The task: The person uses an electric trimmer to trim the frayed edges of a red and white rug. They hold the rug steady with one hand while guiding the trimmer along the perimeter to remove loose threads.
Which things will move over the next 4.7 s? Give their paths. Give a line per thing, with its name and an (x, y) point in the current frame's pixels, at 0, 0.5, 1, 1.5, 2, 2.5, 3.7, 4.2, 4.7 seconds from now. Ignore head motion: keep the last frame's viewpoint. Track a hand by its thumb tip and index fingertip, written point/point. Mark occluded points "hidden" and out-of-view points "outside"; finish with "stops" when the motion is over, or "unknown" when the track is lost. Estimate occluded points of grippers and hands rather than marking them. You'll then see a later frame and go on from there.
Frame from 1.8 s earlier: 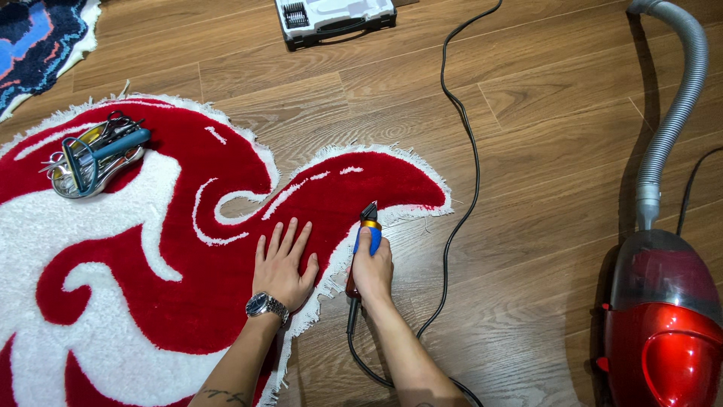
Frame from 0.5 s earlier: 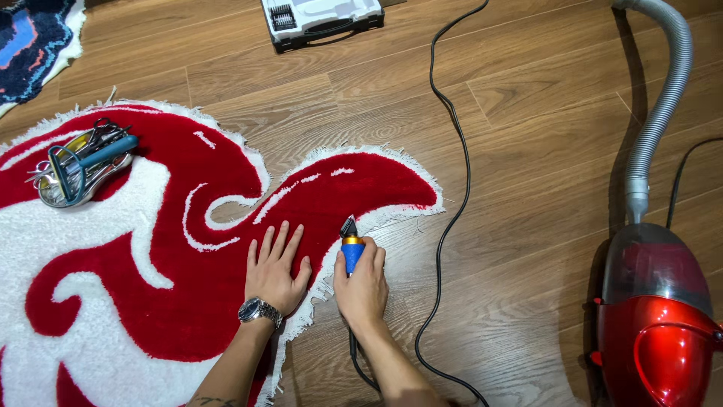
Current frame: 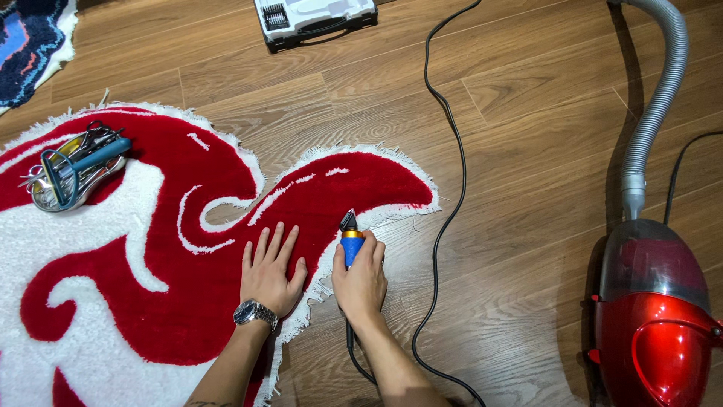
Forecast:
right hand: (339, 248)/(363, 234) (342, 245)/(366, 232) (344, 242)/(368, 230) (344, 241)/(369, 229) (341, 246)/(367, 232) (339, 241)/(365, 229) (334, 237)/(363, 230) (337, 233)/(366, 227) (343, 230)/(371, 226)

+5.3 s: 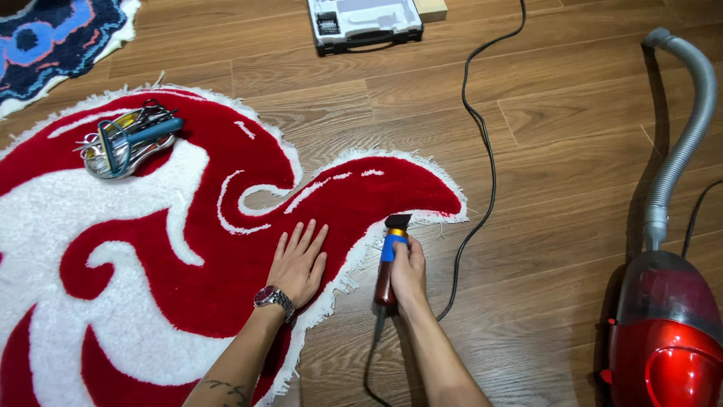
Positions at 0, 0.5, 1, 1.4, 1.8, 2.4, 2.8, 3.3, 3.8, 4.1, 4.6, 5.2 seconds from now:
blue and dark red corded electric trimmer: (391, 256) (374, 293) (381, 295) (371, 302) (368, 291) (378, 277) (380, 266) (377, 271) (375, 273) (374, 274) (373, 279) (372, 283)
left hand: (324, 255)/(328, 228) (292, 293)/(296, 263) (368, 336)/(348, 294) (374, 337)/(344, 298) (375, 343)/(348, 301) (379, 350)/(351, 302) stops
right hand: (391, 245)/(395, 239) (364, 284)/(374, 268) (369, 281)/(372, 277) (357, 288)/(359, 290) (352, 294)/(360, 271) (373, 290)/(358, 266) (376, 285)/(358, 265) (373, 289)/(356, 267) (369, 293)/(354, 269) (368, 292)/(353, 270) (368, 295)/(355, 270) (368, 299)/(354, 274)

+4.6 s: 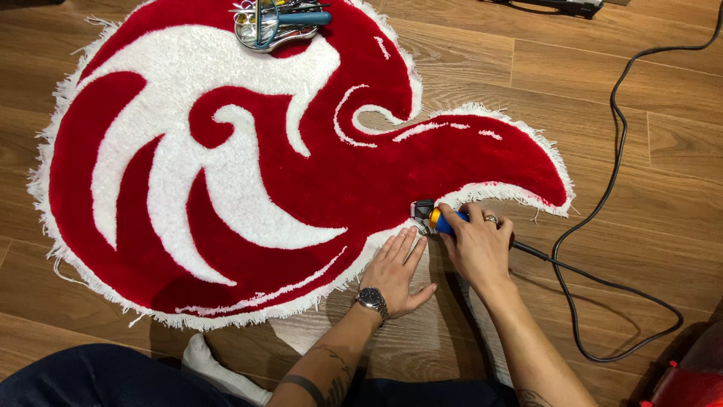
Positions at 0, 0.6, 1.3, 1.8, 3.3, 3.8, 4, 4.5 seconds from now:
right hand: (444, 237)/(441, 209) (443, 240)/(439, 213) (450, 238)/(445, 210) (443, 240)/(439, 213) (438, 242)/(432, 215) (446, 242)/(438, 215) (442, 243)/(435, 217) (439, 245)/(430, 218)

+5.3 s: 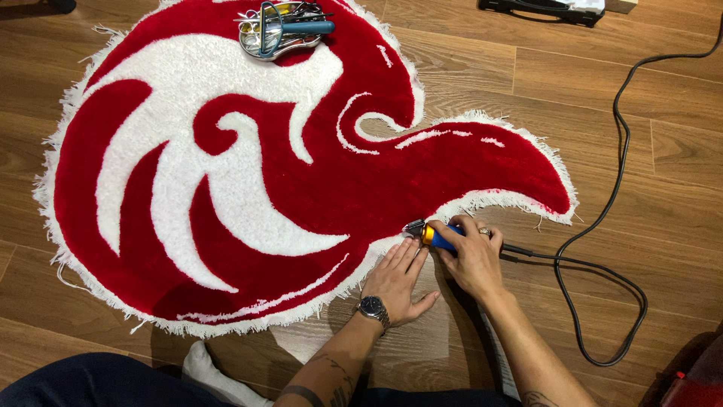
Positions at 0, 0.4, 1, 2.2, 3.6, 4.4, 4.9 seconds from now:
blue and dark red corded electric trimmer: (451, 239) (447, 238) (449, 240) (443, 249) (445, 250) (439, 251) (445, 249)
left hand: (438, 297)/(426, 249) (438, 297)/(425, 252) (436, 293)/(419, 259) (434, 292)/(417, 264) (432, 290)/(416, 266) (430, 290)/(416, 267) (427, 293)/(410, 270)
right hand: (442, 253)/(430, 225) (438, 255)/(428, 228) (440, 257)/(429, 228) (433, 261)/(426, 232) stops

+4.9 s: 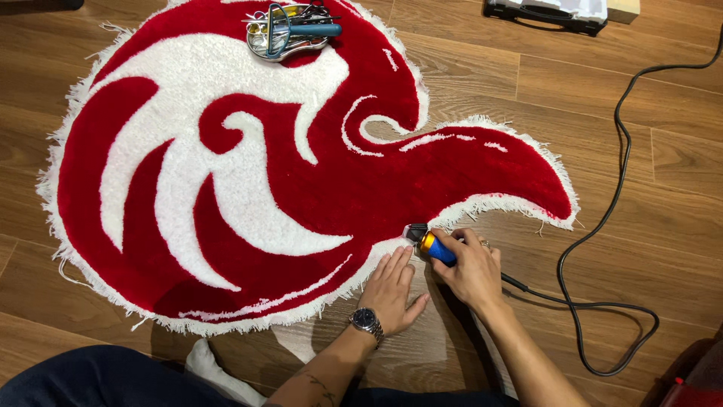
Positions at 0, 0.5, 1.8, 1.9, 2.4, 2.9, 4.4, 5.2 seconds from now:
blue and dark red corded electric trimmer: (447, 253) (442, 252) (438, 250) (437, 251) (439, 249) (439, 251) (436, 251) (429, 251)
left hand: (429, 296)/(412, 273) (428, 296)/(411, 275) (428, 297)/(412, 268) (427, 297)/(413, 269) (427, 296)/(413, 269) (427, 296)/(413, 270) (429, 296)/(414, 265) (429, 298)/(414, 259)
right hand: (434, 265)/(434, 236) (429, 262)/(428, 234) (424, 260)/(424, 226) (423, 259)/(424, 226) (425, 258)/(430, 225) (424, 259)/(426, 226) (423, 258)/(422, 230) (415, 257)/(415, 227)

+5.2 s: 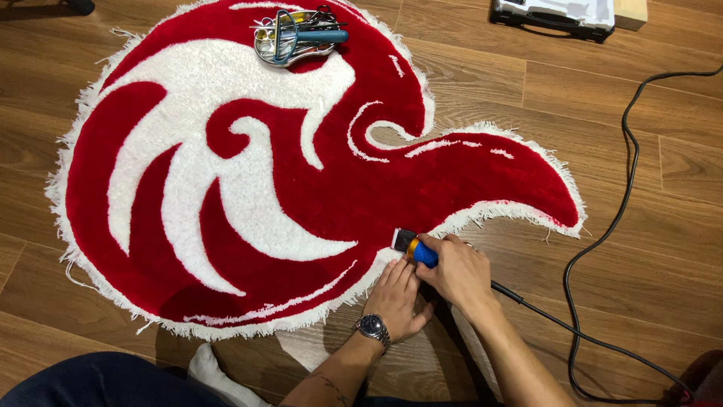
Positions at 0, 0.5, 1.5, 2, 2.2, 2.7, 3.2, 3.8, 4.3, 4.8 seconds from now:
right hand: (421, 265)/(420, 235) (427, 266)/(426, 241) (419, 266)/(421, 237) (415, 266)/(415, 237) (413, 268)/(412, 238) (407, 270)/(405, 237) (416, 268)/(415, 235) (410, 271)/(407, 239) (408, 271)/(405, 237) (426, 266)/(430, 230)

